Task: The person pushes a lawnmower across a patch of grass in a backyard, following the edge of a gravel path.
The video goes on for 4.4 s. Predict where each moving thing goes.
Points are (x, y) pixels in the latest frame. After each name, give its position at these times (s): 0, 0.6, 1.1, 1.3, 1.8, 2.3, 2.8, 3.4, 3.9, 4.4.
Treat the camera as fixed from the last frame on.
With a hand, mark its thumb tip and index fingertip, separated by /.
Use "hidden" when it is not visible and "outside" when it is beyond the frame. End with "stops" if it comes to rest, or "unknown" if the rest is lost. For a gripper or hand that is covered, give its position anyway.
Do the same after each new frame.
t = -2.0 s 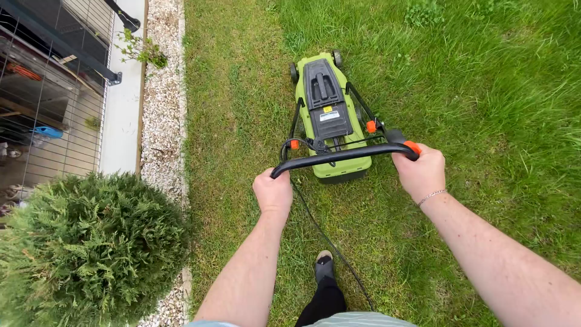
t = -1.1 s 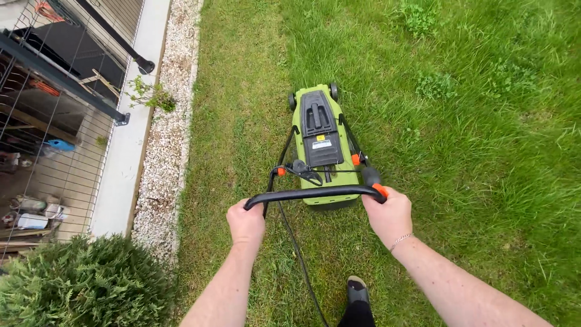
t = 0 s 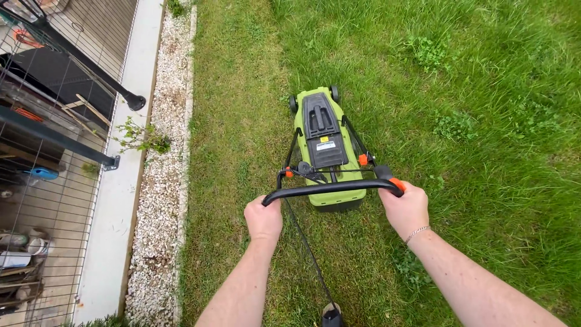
green electric lawnmower: (324, 145) (320, 101) (324, 129) (328, 151) (350, 220) outside (382, 309) (336, 186) (318, 132) (316, 83)
left hand: (276, 202)/(281, 211) (272, 145)/(276, 153) (276, 179)/(281, 184) (282, 213)/(286, 221) (289, 298)/(294, 313) outside outside (293, 253)/(298, 264) (274, 184)/(279, 193) (268, 128)/(270, 136)
right hand: (381, 192)/(383, 200) (362, 135)/(364, 142) (376, 164)/(378, 171) (385, 200)/(387, 208) (410, 286)/(412, 292) outside outside (406, 237)/(411, 244) (376, 169)/(379, 175) (358, 119)/(360, 126)

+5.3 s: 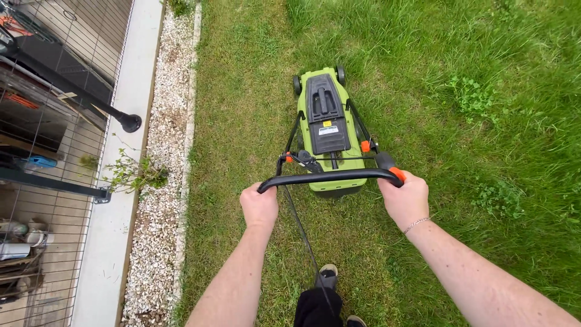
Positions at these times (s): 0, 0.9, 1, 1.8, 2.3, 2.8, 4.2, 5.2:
green electric lawnmower: (328, 130) (306, 79) (308, 81) (348, 188) (369, 271) (359, 325) (309, 82) outside
left hand: (273, 189)/(275, 199) (264, 119)/(269, 125) (267, 124)/(271, 129) (287, 246)/(294, 256) outside outside (274, 134)/(276, 143) (262, 43)/(265, 51)
right hand: (379, 182)/(383, 189) (358, 109)/(361, 115) (361, 113)/(363, 118) (401, 230)/(408, 240) outside outside (368, 125)/(373, 131) (342, 26)/(346, 33)

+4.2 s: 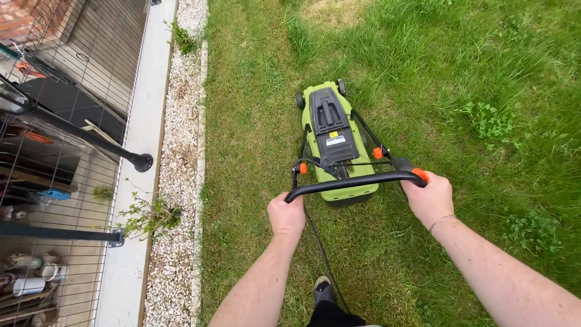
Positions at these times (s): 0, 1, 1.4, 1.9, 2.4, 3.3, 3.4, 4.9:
green electric lawnmower: (334, 141) (320, 52) (315, 26) (306, 22) (325, 60) (339, 81) (331, 72) outside
left hand: (299, 197)/(302, 206) (280, 98)/(284, 106) (275, 71)/(278, 78) (274, 69)/(277, 75) (290, 109)/(293, 115) (307, 140)/(310, 147) (302, 125)/(305, 133) (263, 20)/(266, 24)
right hand: (400, 184)/(406, 189) (363, 79)/(367, 85) (353, 56)/(355, 60) (348, 49)/(351, 54) (372, 89)/(377, 95) (397, 115)/(400, 120) (388, 99)/(391, 104) outside/(333, 3)

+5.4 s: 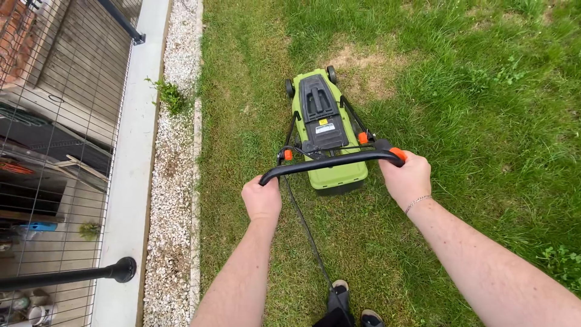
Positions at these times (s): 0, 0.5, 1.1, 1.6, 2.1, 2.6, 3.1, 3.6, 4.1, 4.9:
green electric lawnmower: (324, 128) (323, 134) (370, 236) outside outside (364, 273) (334, 167) (297, 103) (295, 57) (302, 5)
left hand: (272, 182)/(278, 190) (279, 195)/(283, 205) (307, 310)/(313, 323) outside outside outside (291, 228)/(296, 240) (268, 156)/(272, 166) (258, 112)/(261, 119) (268, 59)/(272, 64)
right hand: (378, 162)/(382, 169) (385, 175)/(387, 181) (433, 281)/(438, 290) outside outside outside (404, 208)/(410, 216) (368, 137)/(373, 142) (346, 91)/(350, 96) (345, 30)/(348, 34)

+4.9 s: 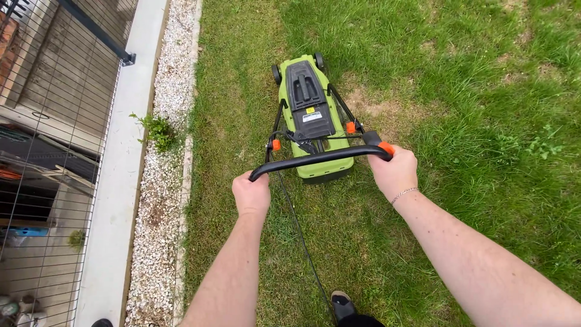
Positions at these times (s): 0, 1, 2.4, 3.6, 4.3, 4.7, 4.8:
green electric lawnmower: (311, 117) (316, 240) (320, 282) (287, 68) outside outside outside
left hand: (264, 179)/(269, 189) (258, 311)/(260, 325) outside (244, 131)/(246, 139) (241, 54)/(244, 59) (247, 14)/(251, 18) (248, 8)/(251, 14)
right hand: (368, 157)/(370, 162) (383, 292)/(388, 298) outside (337, 124)/(341, 131) (323, 36)/(325, 44) outside/(327, 3) outside

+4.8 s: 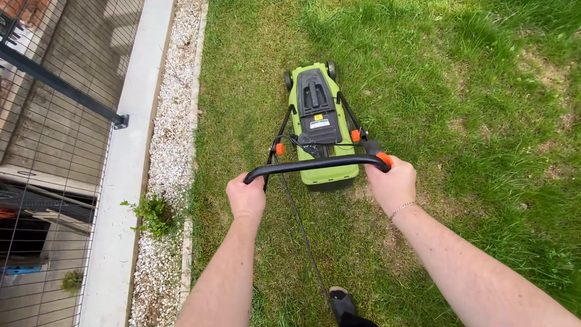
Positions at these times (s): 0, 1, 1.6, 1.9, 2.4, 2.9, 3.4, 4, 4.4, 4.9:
green electric lawnmower: (319, 124) (323, 167) (340, 301) outside outside outside (350, 315) (326, 167) (320, 103) (302, 37)
left hand: (263, 180)/(267, 188) (267, 229)/(271, 238) outside outside outside outside outside (264, 230)/(268, 238) (257, 164)/(261, 171) (253, 95)/(258, 103)
right hand: (363, 169)/(366, 173) (378, 210)/(382, 215) outside outside outside outside outside (378, 228)/(382, 235) (360, 153)/(363, 160) (347, 77)/(351, 86)

